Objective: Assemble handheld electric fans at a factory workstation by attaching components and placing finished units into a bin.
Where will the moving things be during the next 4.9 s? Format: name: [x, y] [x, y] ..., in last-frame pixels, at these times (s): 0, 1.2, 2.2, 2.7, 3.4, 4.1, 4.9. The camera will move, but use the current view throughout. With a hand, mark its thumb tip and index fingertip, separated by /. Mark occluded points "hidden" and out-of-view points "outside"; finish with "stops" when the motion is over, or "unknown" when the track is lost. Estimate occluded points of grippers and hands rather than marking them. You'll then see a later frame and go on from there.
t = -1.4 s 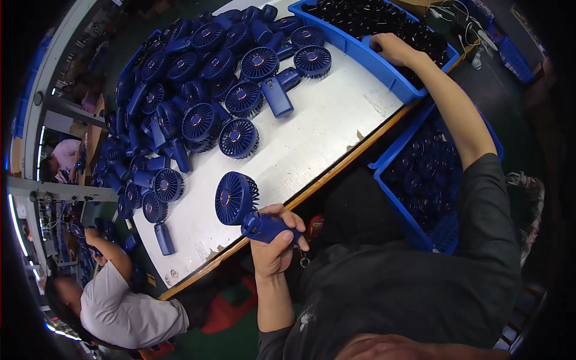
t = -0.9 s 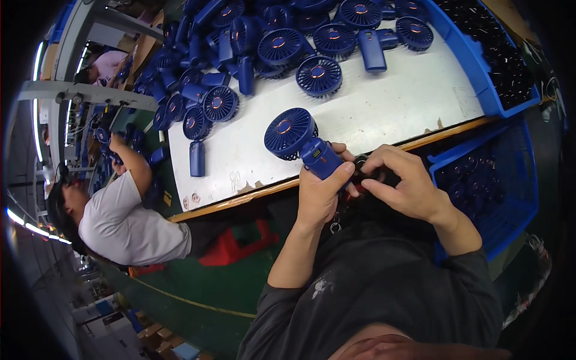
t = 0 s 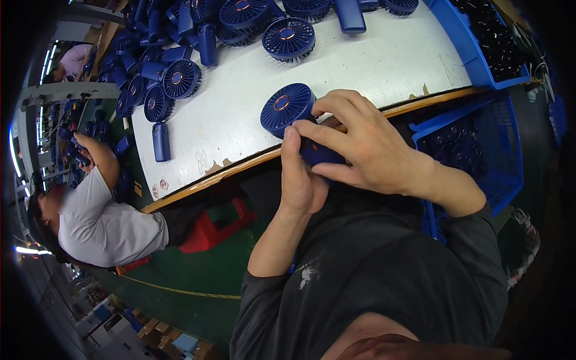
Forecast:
blue handheld fan: [159, 117] [226, 146] [289, 129] [278, 123] [300, 120] [460, 146] hidden
blue handheld fan: hidden hidden hidden hidden hidden [151, 126] [306, 100]
left hand: [283, 126]/[324, 112] [225, 157]/[215, 125] [331, 166]/[334, 135] [323, 135]/[319, 115] [322, 135]/[335, 119] [165, 113]/[134, 117] [318, 103]/[238, 52]
right hand: [326, 165]/[304, 126] [390, 156]/[390, 130] [478, 18]/[472, 2] [346, 139]/[334, 119] [325, 163]/[320, 118] [454, 158]/[464, 153] [342, 153]/[347, 108]

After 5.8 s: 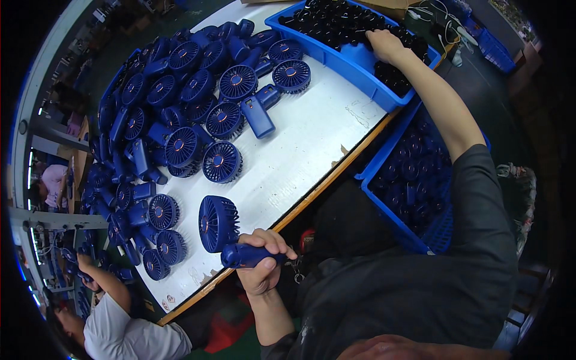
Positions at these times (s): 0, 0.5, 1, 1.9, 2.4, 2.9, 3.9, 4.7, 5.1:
blue handheld fan: [232, 240] [239, 225] [231, 235] [287, 213] [412, 151] hidden hidden hidden hidden
blue handheld fan: [151, 257] [151, 257] [151, 257] [151, 257] [151, 258] [158, 300] [249, 238] [248, 220] [239, 233]
small black plastic cap: hidden [361, 41] [275, 210] hidden hidden hidden hidden hidden hidden
small black plastic cap: hidden hidden hidden hidden hidden hidden hidden [316, 100] [283, 229]
left hand: [275, 263]/[260, 240] [286, 232]/[276, 220] [279, 223]/[266, 212] [308, 229]/[281, 203] [153, 257]/[138, 265] [155, 305]/[131, 310] [292, 263]/[278, 231] [294, 221]/[284, 211] [283, 230]/[274, 220]
right hand: [375, 44]/[370, 36] [358, 37]/[358, 37] [281, 217]/[277, 203] [300, 242]/[287, 213] [410, 159]/[419, 151] [374, 188]/[370, 170] [372, 54]/[366, 51] [333, 99]/[321, 92] [293, 228]/[288, 223]

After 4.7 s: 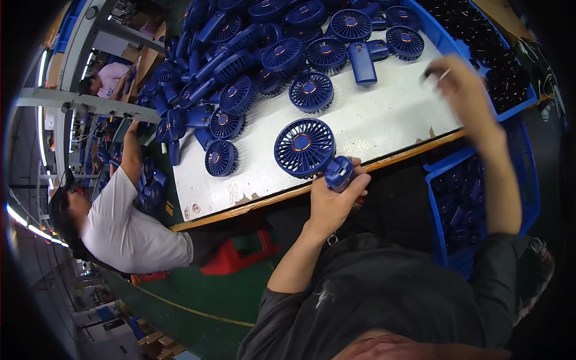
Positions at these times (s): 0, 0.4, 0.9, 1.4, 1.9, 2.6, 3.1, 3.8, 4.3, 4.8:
blue handheld fan: [318, 157] [305, 166] [331, 171] [335, 177] [334, 173] [480, 180] hidden hidden hidden hidden
blue handheld fan: hidden hidden hidden hidden hidden [175, 122] [262, 183] [330, 163] [309, 160] [321, 168]
small black plastic cap: [428, 74] [351, 180] [330, 165] [332, 173] [334, 184] hidden hidden hidden hidden hidden
small black plastic cap: hidden hidden hidden hidden hidden hidden hidden hidden [368, 150] [323, 172]
left hand: [363, 178]/[357, 164] [349, 181]/[343, 168] [319, 186]/[358, 176] [328, 196]/[362, 182] [317, 173]/[350, 161] [183, 138]/[164, 129] [272, 200]/[249, 153] [352, 210]/[357, 177] [361, 175]/[350, 160] [352, 198]/[359, 187]
right hand: [444, 81]/[436, 69] [362, 184]/[358, 177] [348, 174]/[337, 161] [353, 178]/[338, 165] [348, 205]/[338, 168] [477, 193]/[487, 186] [377, 208]/[377, 179] [458, 56]/[449, 44] [390, 136]/[383, 122] [345, 182]/[331, 164]

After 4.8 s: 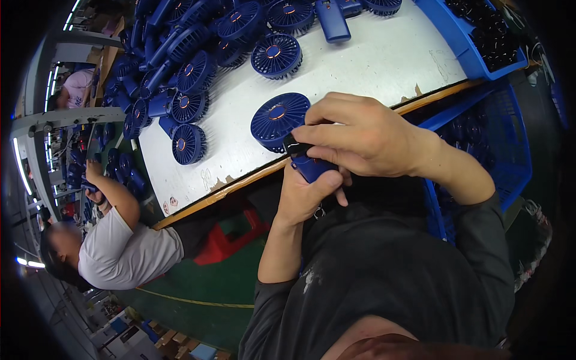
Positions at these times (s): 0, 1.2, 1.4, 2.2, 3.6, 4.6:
blue handheld fan: [293, 139] [471, 142] hidden hidden hidden hidden
blue handheld fan: hidden [162, 54] [164, 48] [296, 140] [304, 136] [472, 135]
left hand: [333, 170]/[340, 156] [173, 45]/[152, 47] [167, 39]/[162, 41] [251, 125]/[284, 108] [332, 165]/[344, 142] [179, 65]/[164, 54]
right hand: [322, 152]/[303, 133] [468, 154]/[477, 147] [458, 147]/[463, 138] [324, 186]/[325, 164] [330, 139]/[312, 120] [463, 149]/[472, 141]

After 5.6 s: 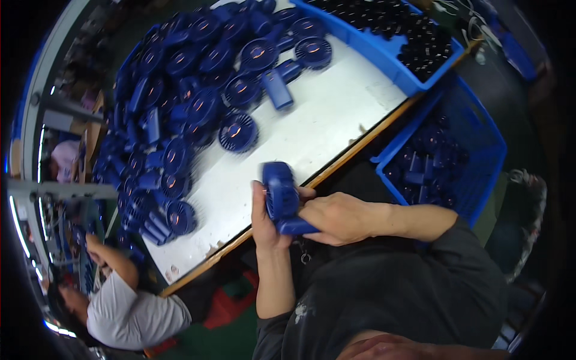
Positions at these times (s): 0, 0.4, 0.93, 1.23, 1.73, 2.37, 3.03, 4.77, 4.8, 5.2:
blue handheld fan: [284, 202] [266, 190] [262, 189] [263, 183] [256, 190] [271, 187] [428, 141] hidden hidden hidden
blue handheld fan: [176, 156] [176, 156] [176, 156] [176, 156] [176, 156] [176, 156] [182, 152] [264, 190] [264, 190] [254, 188]
small black plastic cap: hidden hidden [383, 28] [386, 29] [290, 186] [275, 192] hidden hidden hidden hidden
left hand: [242, 190]/[279, 171] [310, 218]/[308, 183] [300, 202]/[296, 188] [302, 191]/[297, 176] [290, 192]/[287, 178] [257, 187]/[283, 164] [199, 162]/[162, 141] [309, 205]/[302, 194] [308, 204]/[302, 193] [303, 193]/[294, 175]
right hand: [308, 236]/[306, 215] [380, 40]/[378, 37] [386, 26]/[381, 21] [385, 25]/[378, 19] [309, 194]/[293, 179] [292, 202]/[265, 178] [423, 157]/[430, 146] [399, 39]/[398, 39] [398, 36]/[397, 35] [319, 197]/[312, 191]

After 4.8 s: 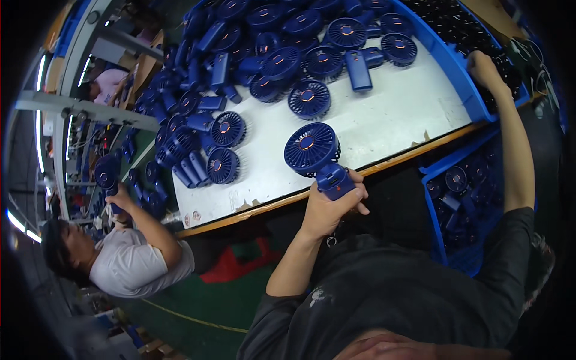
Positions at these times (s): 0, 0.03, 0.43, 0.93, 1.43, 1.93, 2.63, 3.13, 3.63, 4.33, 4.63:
blue handheld fan: [321, 163] [321, 163] [311, 158] [326, 176] [373, 158] [475, 175] hidden hidden hidden hidden hidden
blue handheld fan: hidden hidden hidden hidden [175, 179] [172, 167] [325, 182] [331, 165] [315, 166] [328, 184] [320, 171]
small black plastic cap: hidden hidden [358, 171] [325, 176] hidden hidden hidden hidden hidden hidden hidden
small black plastic cap: hidden hidden hidden hidden hidden hidden hidden hidden [402, 107] [323, 181] hidden
left hand: [360, 191]/[355, 179] [359, 190]/[355, 177] [358, 177]/[352, 158] [339, 192]/[359, 181] [380, 192]/[329, 134] [175, 164]/[170, 171] [303, 201]/[297, 174] [346, 206]/[349, 180] [351, 179]/[345, 159] [311, 184]/[352, 174] [346, 186]/[353, 165]
right hand: [472, 63]/[471, 62] [472, 60]/[471, 59] [373, 186]/[369, 177] [347, 181]/[329, 164] [363, 206]/[360, 177] [468, 188]/[477, 181] [332, 228]/[334, 205] [436, 76]/[432, 69] [420, 102]/[408, 94] [341, 192]/[325, 172] [346, 207]/[342, 168]

